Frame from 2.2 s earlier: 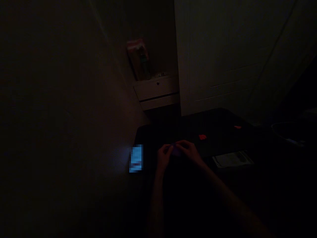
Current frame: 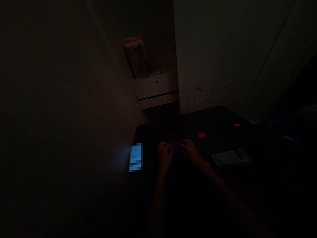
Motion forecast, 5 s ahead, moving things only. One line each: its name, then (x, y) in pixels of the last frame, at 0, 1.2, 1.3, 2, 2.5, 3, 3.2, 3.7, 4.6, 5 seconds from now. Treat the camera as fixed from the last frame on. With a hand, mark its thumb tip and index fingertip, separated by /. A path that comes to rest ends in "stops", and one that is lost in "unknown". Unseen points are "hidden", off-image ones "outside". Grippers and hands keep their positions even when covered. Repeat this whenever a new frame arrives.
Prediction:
right hand: (179, 147)/(174, 143) (178, 150)/(176, 148) (177, 151)/(176, 147) (179, 151)/(175, 147) (181, 153)/(172, 149) (181, 155)/(171, 151) (181, 156)/(171, 151) (178, 149)/(174, 148) (176, 150)/(176, 136) (176, 149)/(171, 148)

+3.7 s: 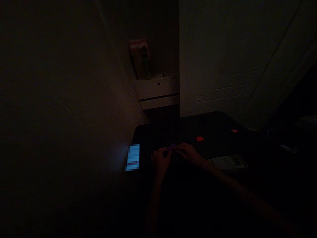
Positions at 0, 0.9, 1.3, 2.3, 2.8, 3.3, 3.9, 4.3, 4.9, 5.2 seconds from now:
purple folded paper: (172, 148) (172, 148) (171, 149) (170, 152) (170, 152) (172, 151) (177, 150) (176, 149) (177, 150) (178, 151)
left hand: (170, 151)/(168, 150) (168, 151)/(167, 147) (168, 151)/(169, 150) (169, 158)/(171, 152) (170, 160)/(172, 154) (168, 157)/(170, 152) (176, 151)/(178, 149) (175, 154)/(180, 150) (175, 157)/(181, 150) (174, 158)/(181, 149)
right hand: (176, 151)/(172, 150) (174, 151)/(174, 138) (174, 151)/(169, 149) (178, 154)/(166, 150) (178, 154)/(167, 151) (179, 150)/(170, 146) (179, 152)/(177, 147) (182, 150)/(179, 146) (184, 149)/(180, 149) (184, 154)/(179, 151)

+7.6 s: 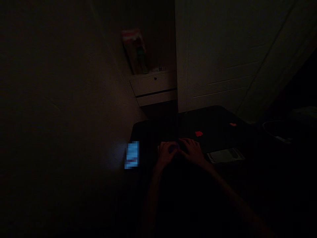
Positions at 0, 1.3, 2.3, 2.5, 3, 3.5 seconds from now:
left hand: (176, 150)/(177, 144) (176, 150)/(177, 145) (175, 155)/(178, 150) (176, 157)/(178, 151) (177, 158)/(179, 151) (174, 162)/(176, 151)
right hand: (179, 149)/(179, 139) (180, 148)/(179, 140) (179, 149)/(177, 147) (179, 150)/(177, 147) (179, 153)/(171, 147) (179, 153)/(171, 147)

